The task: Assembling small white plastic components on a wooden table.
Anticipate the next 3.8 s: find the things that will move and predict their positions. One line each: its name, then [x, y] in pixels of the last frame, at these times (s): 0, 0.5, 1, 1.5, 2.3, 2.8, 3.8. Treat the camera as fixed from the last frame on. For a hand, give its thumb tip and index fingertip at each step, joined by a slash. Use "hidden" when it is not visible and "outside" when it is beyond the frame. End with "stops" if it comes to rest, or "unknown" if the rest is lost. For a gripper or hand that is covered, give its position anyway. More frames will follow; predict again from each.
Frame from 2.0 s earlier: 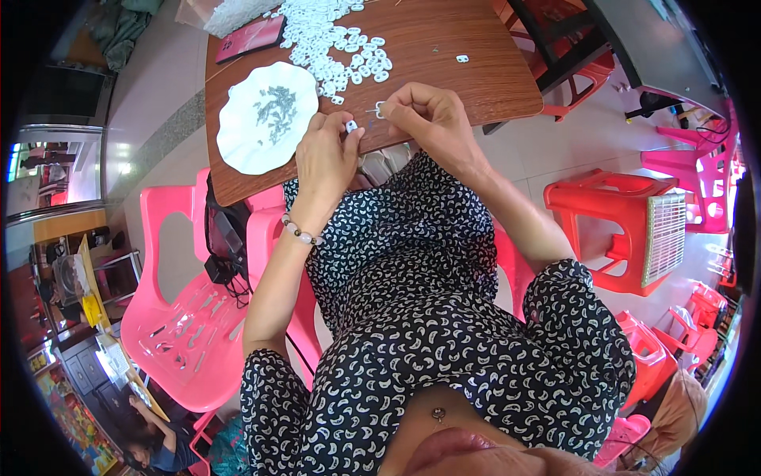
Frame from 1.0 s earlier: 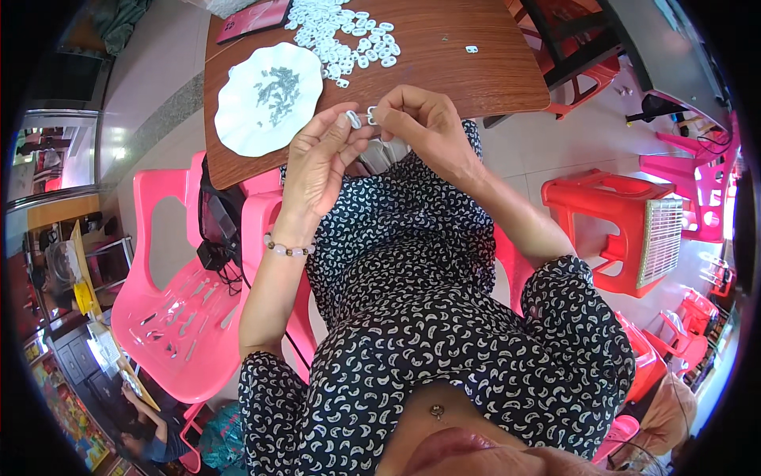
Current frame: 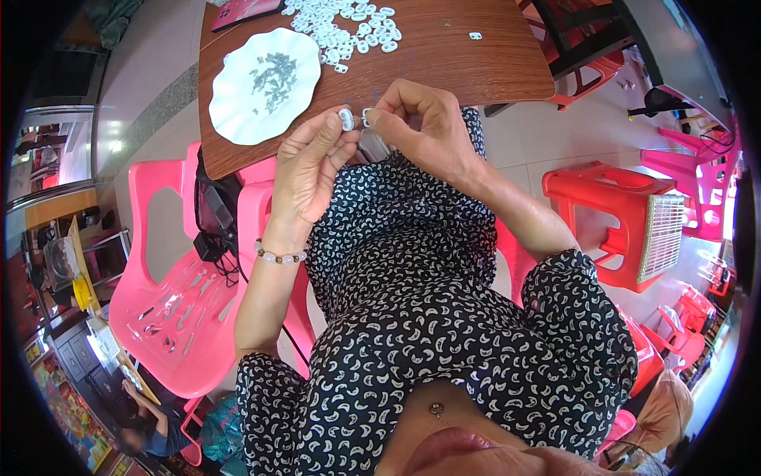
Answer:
white plastic cap with two holes: [346, 119] [349, 122] [345, 133] [348, 142] [352, 151] [356, 157] [356, 151]
white plastic piece with metal pins: [366, 118] [365, 121] [354, 133] [352, 142] [354, 151] [357, 157] [357, 151]
left hand: [330, 120]/[344, 111] [336, 122]/[345, 112] [322, 128]/[341, 124] [324, 134]/[346, 140] [332, 151]/[349, 156] [337, 156]/[356, 149] [335, 151]/[354, 156]
right hand: [375, 117]/[387, 124] [370, 122]/[382, 123] [355, 147]/[364, 138] [354, 161]/[331, 118] [354, 175]/[333, 138] [353, 177]/[329, 144] [358, 166]/[335, 143]

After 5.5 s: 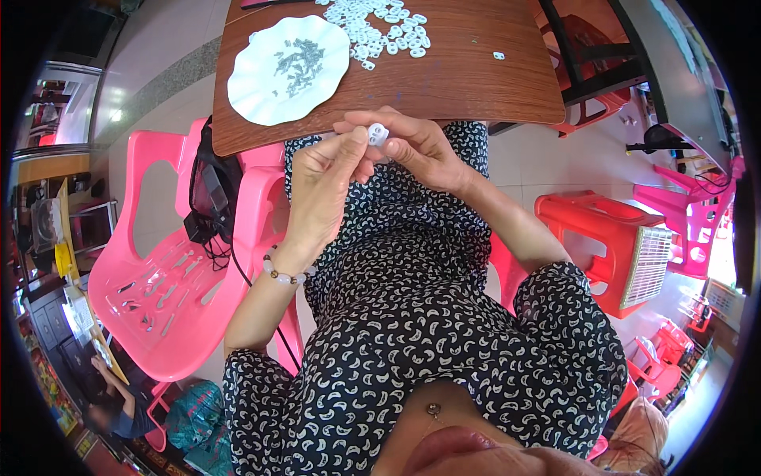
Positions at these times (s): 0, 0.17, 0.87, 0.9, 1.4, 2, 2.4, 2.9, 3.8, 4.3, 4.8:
white plastic cap with two holes: [377, 134] [375, 135] [386, 108] [391, 94] hidden hidden hidden hidden hidden hidden hidden
white plastic piece with metal pins: [377, 133] [375, 134] [386, 107] [391, 93] hidden hidden hidden hidden hidden hidden hidden
small white oval plastic piece: hidden hidden hidden hidden hidden hidden hidden hidden [401, 26] [394, 64] [389, 130]
left hand: [359, 133]/[379, 144] [354, 133]/[374, 146] [354, 123]/[376, 137] [353, 123]/[375, 135] [326, 141]/[345, 146] [339, 145]/[355, 153] [335, 149]/[353, 157] [336, 150]/[353, 158] [345, 148]/[360, 155] [357, 133]/[372, 138] [375, 125]/[396, 141]
right hand: [382, 145]/[353, 115] [380, 148]/[352, 118] [388, 125]/[372, 102] [393, 108]/[380, 88] outside [397, 28]/[392, 21] [404, 33]/[391, 28] [407, 34]/[399, 28] [401, 27]/[405, 26] [402, 58]/[390, 52] [399, 123]/[390, 124]

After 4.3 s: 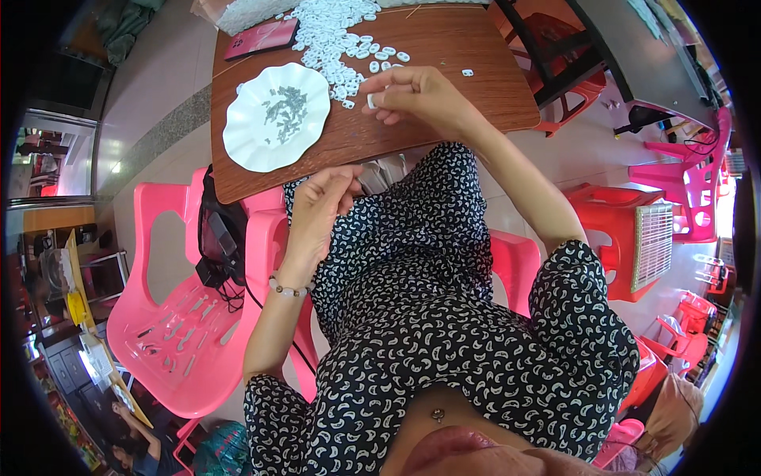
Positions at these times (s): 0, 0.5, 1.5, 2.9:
small white oval plastic piece: [371, 101] [375, 164] [387, 141] hidden
left hand: [348, 170]/[362, 173] [361, 161]/[383, 173] [319, 148]/[326, 144] [308, 137]/[311, 127]
right hand: [377, 95]/[366, 90] [382, 157]/[374, 158] [389, 141]/[386, 145] [386, 156]/[378, 149]

